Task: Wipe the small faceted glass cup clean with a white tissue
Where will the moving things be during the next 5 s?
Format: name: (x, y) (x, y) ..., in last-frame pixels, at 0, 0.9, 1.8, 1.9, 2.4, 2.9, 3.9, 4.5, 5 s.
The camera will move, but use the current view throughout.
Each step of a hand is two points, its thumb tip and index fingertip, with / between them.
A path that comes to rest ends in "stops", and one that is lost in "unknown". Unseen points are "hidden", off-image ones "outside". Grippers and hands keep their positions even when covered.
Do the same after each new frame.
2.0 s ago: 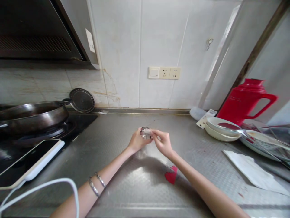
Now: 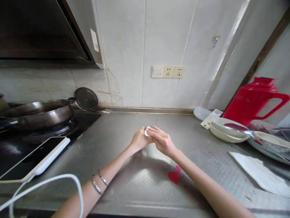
small white tissue: (147, 132) (151, 127) (159, 122) (157, 122) (148, 123) (151, 123) (150, 130) (149, 128) (153, 126)
left hand: (154, 139)/(152, 134) (157, 135)/(155, 134) (157, 135)/(153, 133) (157, 133)/(154, 134) (154, 128)/(154, 133) (158, 142)/(152, 127) (152, 138)/(146, 127) (157, 143)/(151, 129) (157, 145)/(151, 129)
right hand: (152, 137)/(145, 134) (157, 132)/(151, 129) (161, 124)/(158, 124) (160, 123)/(157, 123) (148, 141)/(148, 124) (151, 133)/(150, 123) (156, 131)/(151, 130) (155, 134)/(148, 130) (158, 129)/(153, 127)

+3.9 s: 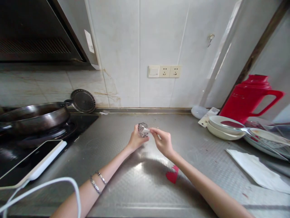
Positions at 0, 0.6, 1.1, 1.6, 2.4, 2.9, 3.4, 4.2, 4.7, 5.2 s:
small faceted glass cup: (143, 130) (147, 135) (149, 136) (148, 134) (144, 130) (146, 132) (147, 133) (146, 132) stops
left hand: (150, 138)/(143, 127) (154, 143)/(148, 129) (154, 145)/(148, 129) unknown
right hand: (153, 131)/(148, 131) (152, 134)/(145, 130) (155, 129)/(150, 127) (151, 136)/(144, 134) (152, 138)/(144, 135) (153, 134)/(147, 130) (155, 130)/(150, 127) (154, 129)/(150, 130) (151, 139)/(142, 136) (154, 132)/(148, 128)

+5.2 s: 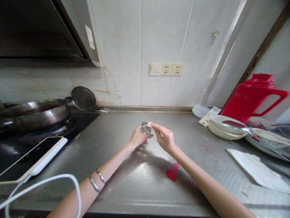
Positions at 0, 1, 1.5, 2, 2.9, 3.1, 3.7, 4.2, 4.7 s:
small faceted glass cup: (146, 128) (147, 129) (148, 129) (148, 131) (148, 132) (143, 128) (148, 133) (148, 133) (151, 136)
small white tissue: (149, 124) (149, 121) (148, 121) (148, 122) (148, 124) (143, 131) (151, 124) (154, 121) (147, 128)
left hand: (154, 135)/(149, 133) (155, 134)/(153, 134) (152, 129)/(153, 132) (154, 144)/(149, 124) (153, 140)/(146, 126) (151, 136)/(144, 125) (154, 141)/(147, 127) (153, 141)/(147, 126) (153, 144)/(150, 129)
right hand: (155, 130)/(149, 126) (152, 127)/(149, 123) (146, 140)/(148, 121) (147, 134)/(148, 124) (153, 129)/(147, 125) (150, 135)/(142, 131) (154, 126)/(151, 125) (158, 122)/(155, 123) (154, 132)/(147, 128)

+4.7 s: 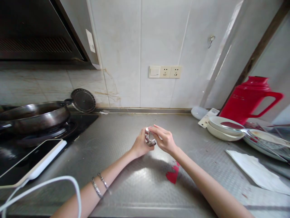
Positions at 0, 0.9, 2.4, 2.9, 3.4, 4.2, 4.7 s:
small faceted glass cup: (150, 137) (149, 135) hidden (150, 135) (147, 133) (145, 130) (148, 132)
small white tissue: (147, 130) (148, 128) (146, 131) (149, 126) (143, 136) (146, 131) (150, 126)
right hand: (154, 134)/(147, 130) (156, 133)/(149, 129) (151, 139)/(143, 134) (156, 131)/(149, 127) (150, 142)/(141, 138) (150, 136)/(145, 134) (154, 130)/(150, 127)

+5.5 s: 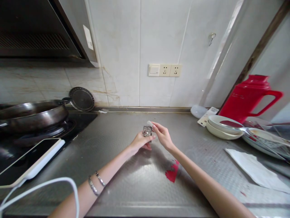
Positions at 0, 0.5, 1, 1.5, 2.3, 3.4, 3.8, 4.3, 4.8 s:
small white tissue: (150, 124) (147, 123) (147, 123) (150, 123) (151, 126) (152, 124) (149, 127) (152, 124) (144, 134)
left hand: (156, 136)/(152, 135) (154, 134)/(151, 129) (154, 143)/(146, 123) (156, 143)/(146, 127) (156, 145)/(147, 128) (155, 144)/(147, 128) (156, 144)/(148, 129) stops
right hand: (154, 125)/(150, 122) (147, 141)/(147, 123) (146, 136)/(146, 124) (152, 125)/(148, 124) (153, 126)/(150, 130) (155, 126)/(150, 127) (153, 130)/(148, 128) (155, 127)/(150, 125) (150, 137)/(143, 135)

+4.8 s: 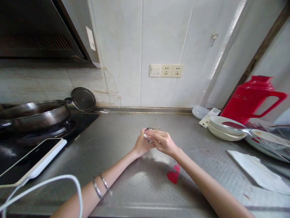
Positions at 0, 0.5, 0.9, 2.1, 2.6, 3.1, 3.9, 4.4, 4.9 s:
small faceted glass cup: (150, 135) (151, 134) (146, 130) (150, 134) (149, 132) (149, 132) (149, 132) (151, 130) (149, 133)
small white tissue: (146, 135) (153, 124) (148, 131) (148, 128) (152, 125) (145, 134) (147, 125) hidden hidden
left hand: (157, 144)/(150, 131) (161, 143)/(152, 131) (156, 136)/(147, 129) (158, 141)/(152, 132) (157, 139)/(151, 131) unknown
right hand: (151, 138)/(145, 136) (157, 127)/(152, 125) (153, 133)/(146, 131) (153, 132)/(147, 129) (155, 130)/(149, 127) (151, 138)/(144, 135) (155, 140)/(148, 124) (149, 137)/(150, 123) (154, 126)/(149, 124)

